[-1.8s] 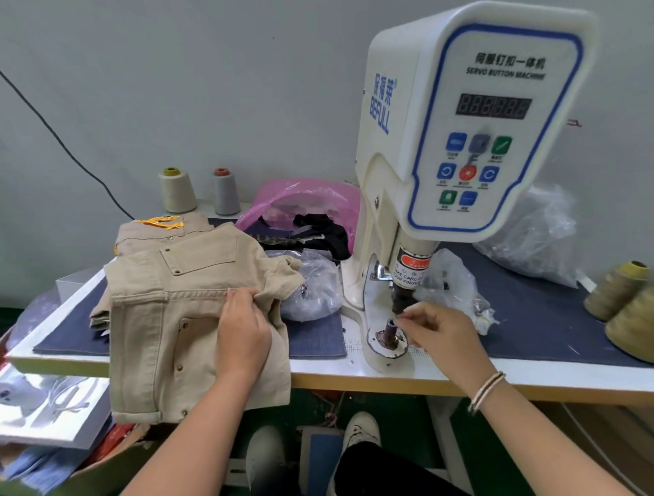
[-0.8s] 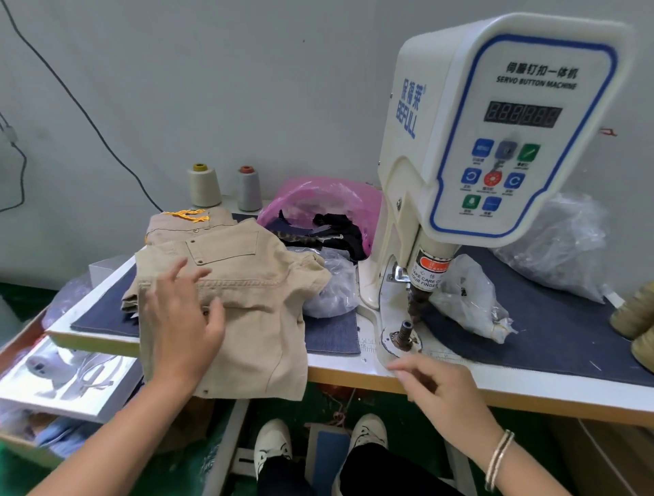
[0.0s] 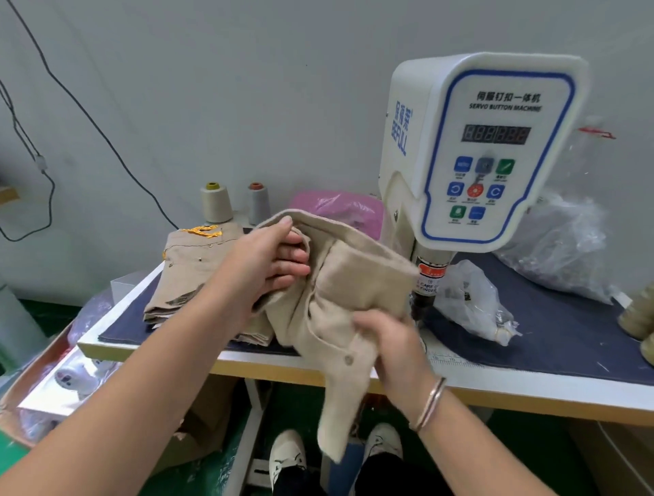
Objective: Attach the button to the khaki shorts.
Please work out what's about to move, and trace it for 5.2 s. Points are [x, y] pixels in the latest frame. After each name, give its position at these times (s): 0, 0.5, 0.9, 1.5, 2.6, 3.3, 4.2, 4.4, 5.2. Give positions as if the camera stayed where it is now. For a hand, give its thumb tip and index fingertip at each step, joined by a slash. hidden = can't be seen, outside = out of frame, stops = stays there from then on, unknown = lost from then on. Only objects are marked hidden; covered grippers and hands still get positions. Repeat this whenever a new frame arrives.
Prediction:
khaki shorts: [337, 307] [372, 379] [391, 415] [406, 403] [399, 404] [388, 398] [383, 405] [386, 412] [392, 418]
left hand: [290, 217]/[303, 239] [351, 340]/[368, 313] [392, 345]/[385, 348] [394, 326]/[393, 336] [389, 347]/[397, 352] [389, 330]/[388, 341] [386, 334]/[388, 341] [388, 341]/[386, 344] [384, 332]/[361, 350]
right hand: [344, 318]/[336, 296] [421, 348]/[364, 312] [462, 336]/[465, 304] [431, 331]/[421, 333] [436, 348]/[439, 344] [427, 335]/[441, 331] [427, 338]/[442, 332] [427, 341]/[442, 336] [465, 299]/[466, 285]

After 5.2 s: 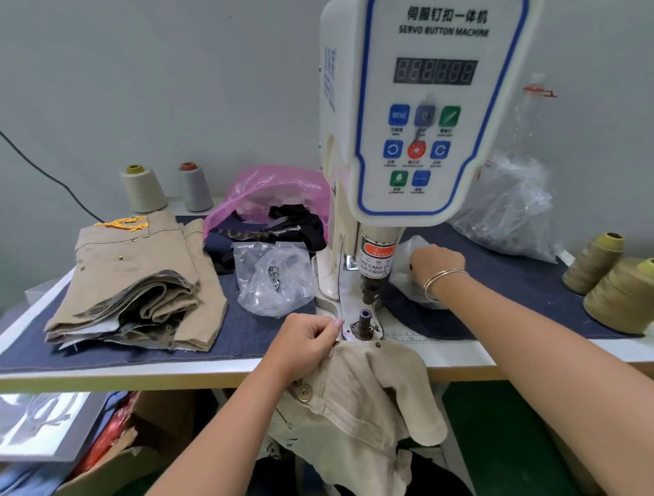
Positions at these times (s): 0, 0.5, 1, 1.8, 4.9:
right hand: [422, 272]/[423, 258] [418, 272]/[421, 275] [421, 278]/[424, 274] [428, 264]/[427, 274] [278, 275]/[271, 268]

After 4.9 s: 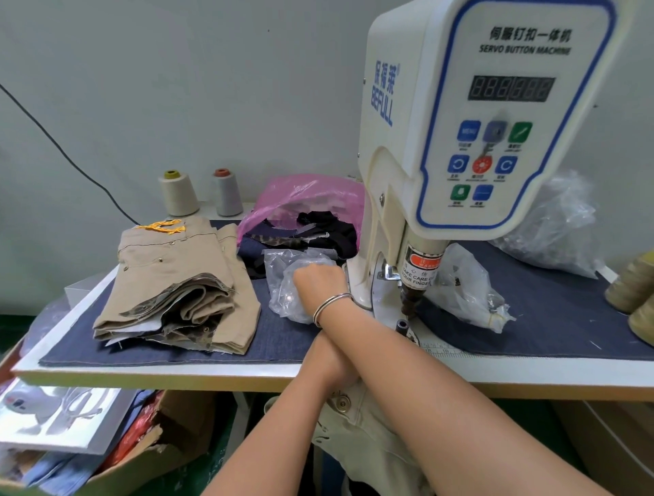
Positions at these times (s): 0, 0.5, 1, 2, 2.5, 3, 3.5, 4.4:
khaki shorts: hidden hidden [364, 436] [389, 427] [389, 427] [388, 428] [383, 435] [435, 406]
right hand: [310, 282]/[302, 275] [308, 286]/[305, 282] [309, 270]/[310, 281] [399, 316]/[428, 331] [397, 316]/[426, 331] [397, 315]/[426, 330] [392, 379]/[410, 380] [511, 341]/[494, 315]

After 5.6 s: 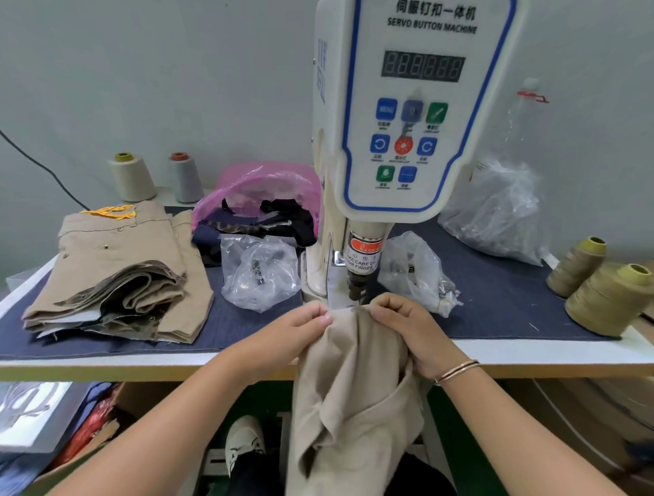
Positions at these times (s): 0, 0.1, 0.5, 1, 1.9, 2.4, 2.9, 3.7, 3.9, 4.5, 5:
khaki shorts: [353, 399] [342, 396] [338, 398] [336, 399] [333, 407] [296, 376] [298, 382] [301, 384] [302, 385] [299, 388] [297, 389]
small metal button cap: hidden hidden hidden hidden hidden hidden hidden hidden hidden [371, 295] [364, 307]
left hand: [336, 317]/[331, 334] [333, 313]/[331, 324] [335, 326]/[330, 319] [325, 318]/[306, 310] [287, 322]/[308, 312] [265, 300]/[276, 306] [265, 301]/[272, 304] stops
right hand: [368, 309]/[367, 316] [366, 308]/[365, 313] [372, 311]/[370, 314] [372, 310]/[370, 314] [391, 344]/[396, 336] [409, 272]/[406, 275] [398, 282]/[402, 264] [411, 270]/[409, 270] [410, 268]/[410, 273] [370, 299]/[371, 302] [365, 307]/[363, 315]

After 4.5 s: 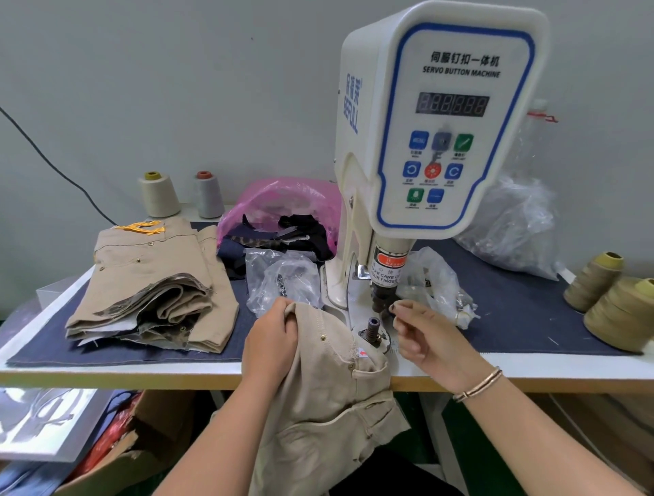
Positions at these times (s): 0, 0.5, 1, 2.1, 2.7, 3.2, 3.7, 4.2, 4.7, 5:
khaki shorts: [322, 399] [320, 399] [321, 400] [320, 400] [321, 399] [319, 400] [313, 417] [308, 407] stops
small metal button cap: [392, 308] [385, 319] hidden hidden [383, 314] [379, 312] hidden hidden hidden hidden
right hand: [392, 311]/[393, 314] [386, 319]/[385, 327] [406, 315]/[407, 322] [417, 327]/[414, 329] [377, 316]/[378, 322] [384, 314]/[378, 316] [293, 282]/[286, 288] [300, 280]/[291, 283] stops

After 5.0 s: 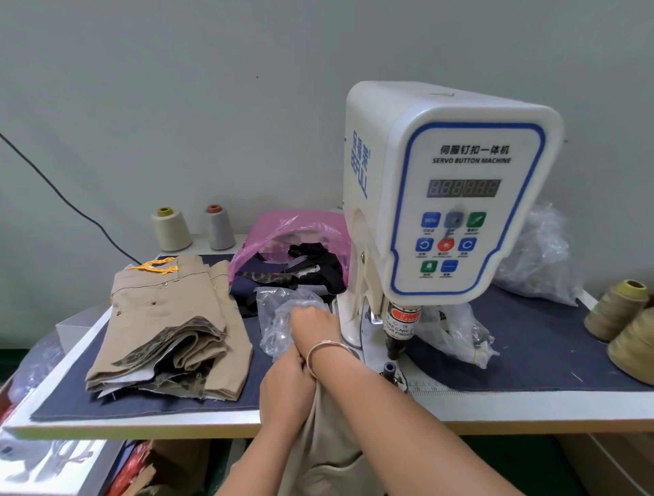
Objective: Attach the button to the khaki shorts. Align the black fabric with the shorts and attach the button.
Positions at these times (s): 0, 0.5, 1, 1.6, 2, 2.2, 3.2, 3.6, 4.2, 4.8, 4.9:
khaki shorts: [327, 455] [327, 453] [344, 435] [344, 434] [342, 440] [343, 440] [329, 445] [338, 446] stops
black fabric strip: [318, 258] [318, 258] [318, 258] [318, 258] [318, 258] [318, 258] [318, 256] [313, 255] [295, 250] [279, 248] [290, 259]
right hand: [313, 319]/[302, 316] [307, 318]/[303, 315] [389, 373]/[386, 380] [390, 369]/[393, 373] [386, 369]/[387, 371] [387, 375]/[385, 368] [325, 280]/[331, 274] [313, 273]/[314, 278] [289, 245]/[297, 254] [293, 228]/[273, 229] [292, 233]/[274, 240]

